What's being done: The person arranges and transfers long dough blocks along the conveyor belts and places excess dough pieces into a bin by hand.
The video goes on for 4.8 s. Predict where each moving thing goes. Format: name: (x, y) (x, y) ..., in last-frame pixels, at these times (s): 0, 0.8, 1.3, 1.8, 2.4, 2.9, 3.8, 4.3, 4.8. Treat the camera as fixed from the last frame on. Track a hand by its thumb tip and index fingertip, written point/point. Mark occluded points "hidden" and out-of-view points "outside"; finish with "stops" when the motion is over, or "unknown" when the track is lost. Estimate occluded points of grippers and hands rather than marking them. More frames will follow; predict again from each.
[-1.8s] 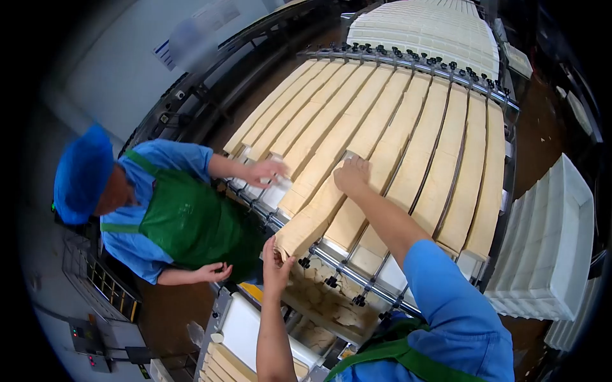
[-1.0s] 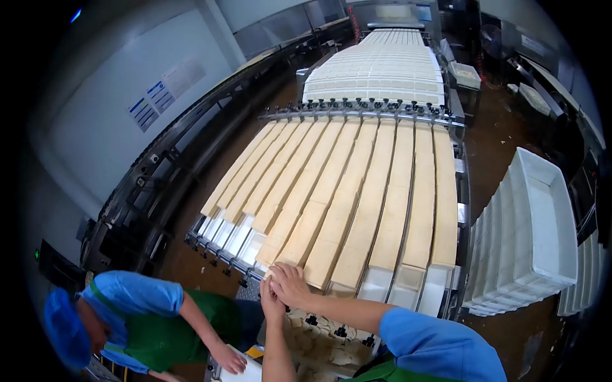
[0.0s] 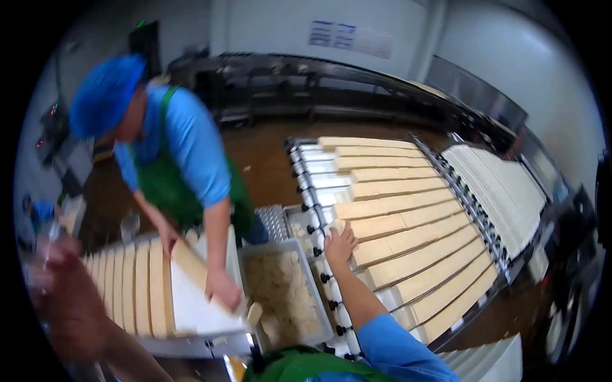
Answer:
long dough block: (160, 286) (160, 286) (160, 286) (160, 286) (160, 286) (156, 281) (280, 297) (380, 365) (405, 351)
right hand: (327, 237)/(331, 228) (332, 236)/(334, 228) (336, 234)/(337, 230) (337, 235)/(337, 230) (231, 267)/(229, 253) (166, 250)/(173, 235) (326, 285)/(353, 287) (416, 335)/(418, 337) (426, 327)/(433, 325)

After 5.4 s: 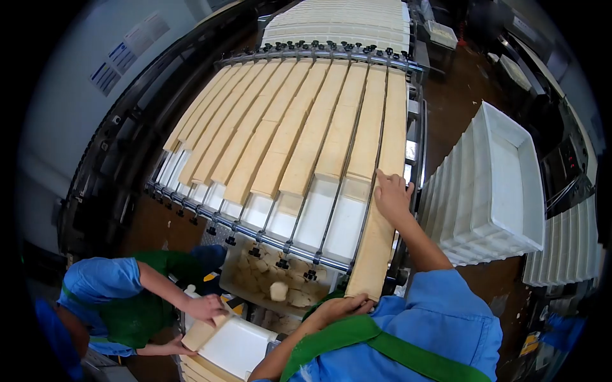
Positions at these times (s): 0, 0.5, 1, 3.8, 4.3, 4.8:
long dough block: (376, 244) (377, 242) (383, 218) hidden hidden (375, 222)
right hand: (380, 189)/(381, 173) (380, 193)/(382, 177) (365, 291)/(364, 277) unknown

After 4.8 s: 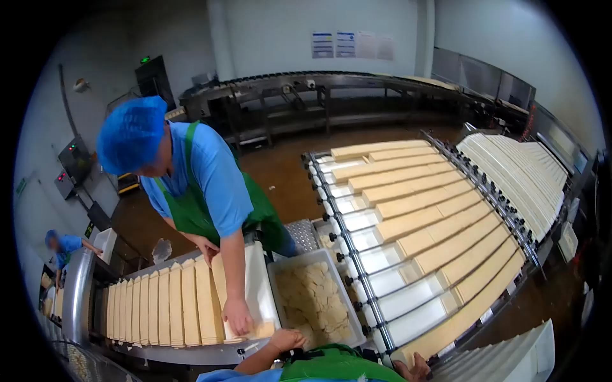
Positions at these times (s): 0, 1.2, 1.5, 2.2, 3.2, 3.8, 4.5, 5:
long dough block: (208, 301) (208, 301) (208, 301) (207, 292) (396, 329) (426, 317) (436, 302) (428, 309)
round dough scrap: hidden hidden hidden hidden hidden (388, 339) (352, 308) hidden
left hand: (306, 340)/(296, 340) (242, 335)/(224, 331) (235, 337)/(214, 333) (241, 334)/(217, 325) (354, 357)/(363, 335) (388, 347)/(397, 330) (351, 316)/(353, 296) (241, 331)/(221, 325)
right hand: (396, 367)/(400, 361) (364, 336)/(360, 330) (275, 309)/(272, 301) (213, 269)/(220, 253) (436, 305)/(443, 310) (453, 294)/(462, 291) (398, 330)/(397, 327) (350, 311)/(348, 306)

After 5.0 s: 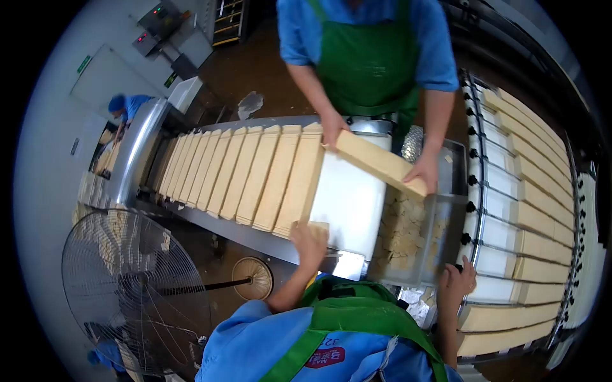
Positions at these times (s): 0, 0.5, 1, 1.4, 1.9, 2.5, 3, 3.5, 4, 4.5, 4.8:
long dough block: (300, 181) (300, 181) (307, 181) (354, 188) (471, 285) (497, 296) (489, 291) (505, 294) stops
long dough block: (258, 177) (258, 177) (258, 177) (258, 177) (258, 177) (258, 177) (258, 177) (258, 177) (258, 177) (301, 182) (307, 185)
round dough scrap: hidden hidden hidden hidden hidden (466, 296) (469, 279) hidden hidden hidden hidden
left hand: (324, 233)/(304, 219) (308, 227)/(285, 213) (314, 229)/(289, 213) (331, 224)/(314, 203) (428, 288)/(448, 260) (462, 307)/(480, 286) (458, 281)/(476, 265) (386, 252)/(386, 240) (274, 232)/(264, 225) (291, 225)/(268, 213) (294, 225)/(270, 211)
right hand: (447, 274)/(448, 267) (328, 177)/(334, 160) (311, 144)/(328, 129) (378, 161)/(405, 160) (505, 287)/(504, 298) (519, 290)/(523, 294) (508, 283)/(521, 290) (476, 258)/(476, 261) (343, 232)/(343, 231) (280, 172)/(286, 152) (284, 141)/(296, 123)

